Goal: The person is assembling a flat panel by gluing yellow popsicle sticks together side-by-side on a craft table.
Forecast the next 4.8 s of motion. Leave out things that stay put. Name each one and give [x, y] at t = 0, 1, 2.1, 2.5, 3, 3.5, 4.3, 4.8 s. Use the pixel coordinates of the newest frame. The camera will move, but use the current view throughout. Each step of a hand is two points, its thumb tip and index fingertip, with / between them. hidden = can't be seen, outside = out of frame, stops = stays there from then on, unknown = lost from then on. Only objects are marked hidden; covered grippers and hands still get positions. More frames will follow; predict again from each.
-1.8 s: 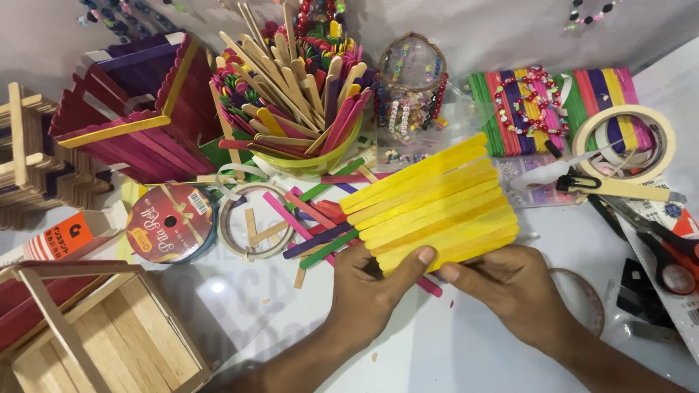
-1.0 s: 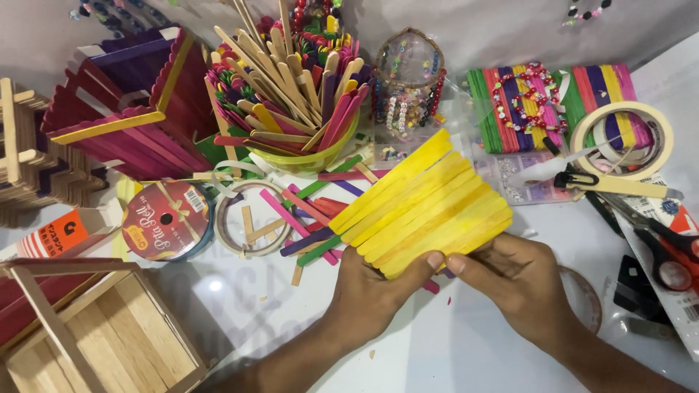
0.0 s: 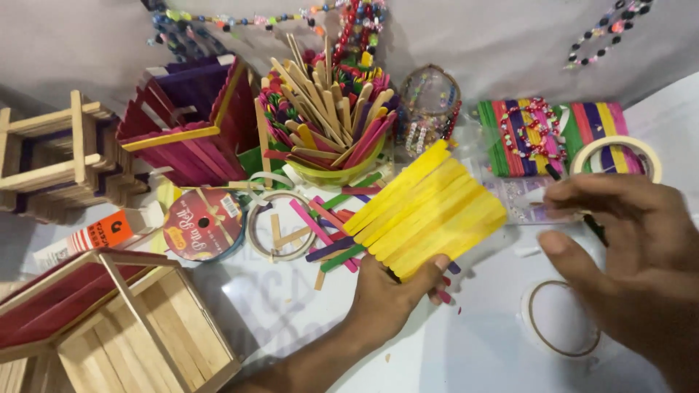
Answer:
yellow popsicle stick panel: [426, 214] [404, 205] [405, 203] [406, 203] [406, 181] [422, 181] [431, 191] [426, 191]
yellow popsicle stick: hidden hidden hidden [420, 74] [474, 244] [443, 244] [432, 248] [432, 246]
left hand: [444, 259]/[443, 261] [432, 250]/[436, 248] [433, 249]/[438, 251] [434, 247]/[437, 247] [415, 233]/[405, 232] [413, 238]/[419, 222] [435, 256]/[429, 233] [433, 254]/[426, 235]
right hand: [550, 238]/[590, 182] [399, 104]/[375, 113] [402, 100]/[379, 108] [483, 29]/[474, 26] [526, 238]/[526, 209] [491, 239]/[501, 227] [479, 247]/[492, 236] [479, 245]/[500, 233]

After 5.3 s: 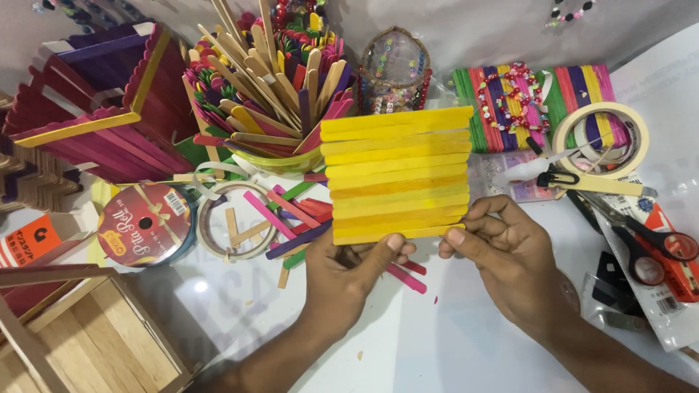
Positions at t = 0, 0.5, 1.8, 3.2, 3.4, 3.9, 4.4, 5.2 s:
yellow popsicle stick panel: [398, 175] [401, 171] [400, 179] [426, 195] [425, 196] [430, 201] [411, 214] [423, 212]
yellow popsicle stick: [399, 235] [400, 230] [396, 235] [434, 257] [432, 257] [437, 262] [439, 267] [449, 270]
left hand: [396, 241]/[395, 228] [394, 238]/[395, 222] [390, 235]/[393, 234] [420, 265]/[429, 262] [420, 268]/[429, 273] [433, 276]/[434, 280] [437, 284]/[430, 289] [430, 277]/[433, 263]
right hand: [455, 238]/[467, 220] [450, 239]/[447, 216] [452, 239]/[440, 236] [443, 258]/[439, 268] [444, 259]/[444, 277] [434, 264]/[436, 287] [434, 268]/[435, 283] [441, 268]/[451, 297]

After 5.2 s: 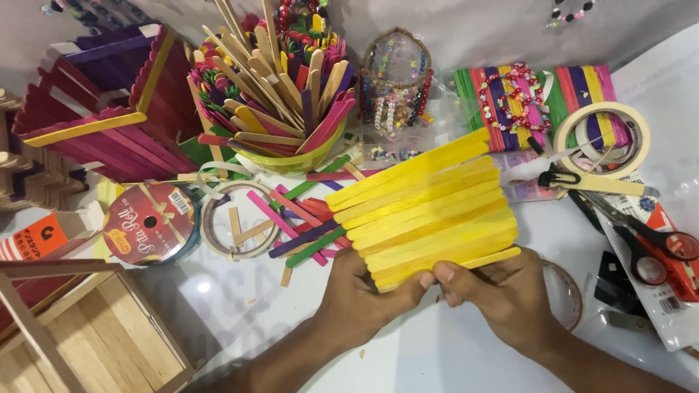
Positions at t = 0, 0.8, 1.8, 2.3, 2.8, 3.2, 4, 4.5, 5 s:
yellow popsicle stick panel: [424, 211] [402, 220] [401, 220] [413, 202] [408, 192] [381, 172] stops
yellow popsicle stick: [450, 269] [427, 249] [422, 256] [432, 249] [430, 242] [413, 219] [423, 224] stops
yellow popsicle stick: hidden hidden hidden [279, 127] [293, 41] [446, 243] [440, 234] [438, 237] [435, 231]
left hand: [431, 275]/[433, 261] [410, 250]/[411, 237] [413, 251]/[411, 237] [414, 253]/[412, 227] [408, 247]/[408, 233] [386, 224]/[395, 225] [396, 240]/[392, 221] [394, 238]/[388, 221] [379, 234]/[388, 207]
right hand: [442, 266]/[452, 295] [271, 132]/[231, 105] [249, 127]/[241, 109] [291, 101]/[293, 93] [341, 21]/[348, 9] [508, 210]/[525, 180] [469, 233]/[490, 215] [472, 221]/[489, 203] [471, 215]/[492, 197]

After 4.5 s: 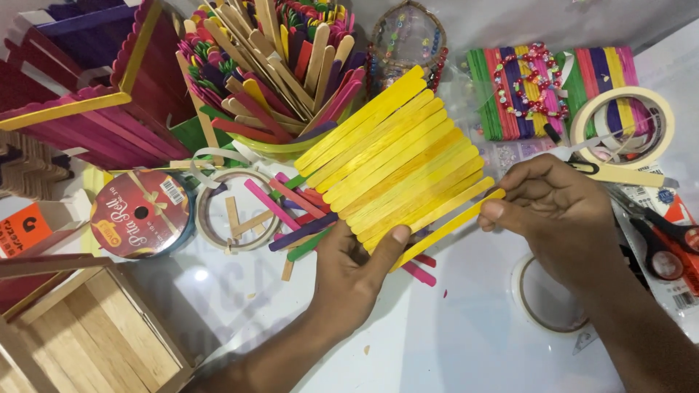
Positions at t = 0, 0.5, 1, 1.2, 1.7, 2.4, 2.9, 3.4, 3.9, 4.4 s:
yellow popsicle stick panel: [393, 162] [396, 161] [397, 162] [399, 163] [399, 164] [394, 168] [448, 271] [415, 379] [392, 370] [383, 358]
left hand: [404, 231]/[396, 212] [390, 227]/[397, 198] [395, 229]/[403, 201] [397, 230]/[404, 201] [408, 235]/[405, 204] [417, 239]/[409, 216] [418, 296]/[415, 254] [377, 355]/[407, 335] [327, 340]/[357, 308] outside/[371, 318]
right hand: [485, 213]/[504, 194] [484, 206]/[507, 188] [484, 207]/[509, 192] [484, 206]/[508, 193] [480, 208]/[506, 197] [479, 210]/[505, 201] [692, 137]/[672, 137] [479, 324]/[460, 300] [420, 389]/[401, 373] outside/[376, 344]

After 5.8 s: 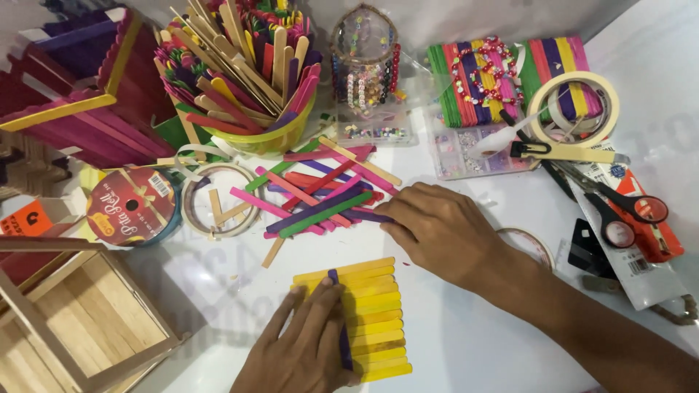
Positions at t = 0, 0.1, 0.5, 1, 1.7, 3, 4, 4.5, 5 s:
purple popsicle stick: [363, 215] [369, 217] [395, 211] [437, 269] [355, 193] [328, 199] [341, 179] [398, 190] [394, 174]
thin white tape roll: [522, 255] [522, 255] [522, 255] [522, 255] [521, 260] [375, 194] [432, 215] [446, 231] [455, 221]
left hand: [358, 354]/[334, 318] [359, 365]/[336, 313] [368, 365]/[332, 326] [370, 316]/[340, 295] [351, 197]/[388, 209] [353, 190]/[361, 148] [359, 175]/[376, 188] [382, 199]/[406, 175] [376, 177]/[382, 155]
right hand: [382, 222]/[378, 210] [386, 220]/[380, 211] [420, 209]/[416, 206] [504, 273]/[491, 259] [503, 293]/[489, 266] [404, 229]/[404, 210] [421, 220]/[416, 222] [417, 220]/[405, 214] [415, 214]/[408, 208]

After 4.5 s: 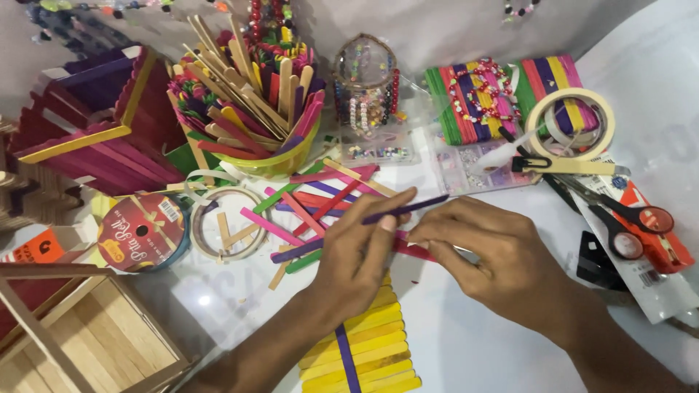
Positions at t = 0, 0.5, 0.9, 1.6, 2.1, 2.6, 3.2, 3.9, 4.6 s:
purple popsicle stick: [405, 210] [398, 194] [385, 193] [385, 197] [372, 211] [373, 212] [374, 211] [376, 210] [380, 209]
thin white tape roll: [454, 249] [461, 238] [421, 230] [441, 207] [437, 212] stops
left hand: [391, 219]/[412, 194] [383, 197]/[388, 175] [367, 195]/[385, 182] [381, 205]/[388, 176] [383, 211]/[387, 181] [385, 218]/[389, 190] [382, 215]/[389, 190] stops
right hand: [425, 239]/[414, 233] [424, 233]/[417, 227] [384, 227]/[373, 223] [407, 209]/[409, 199] [408, 210]/[411, 200] [407, 215]/[414, 201] [406, 219]/[411, 205] [408, 212]/[410, 203] [408, 218]/[411, 206]

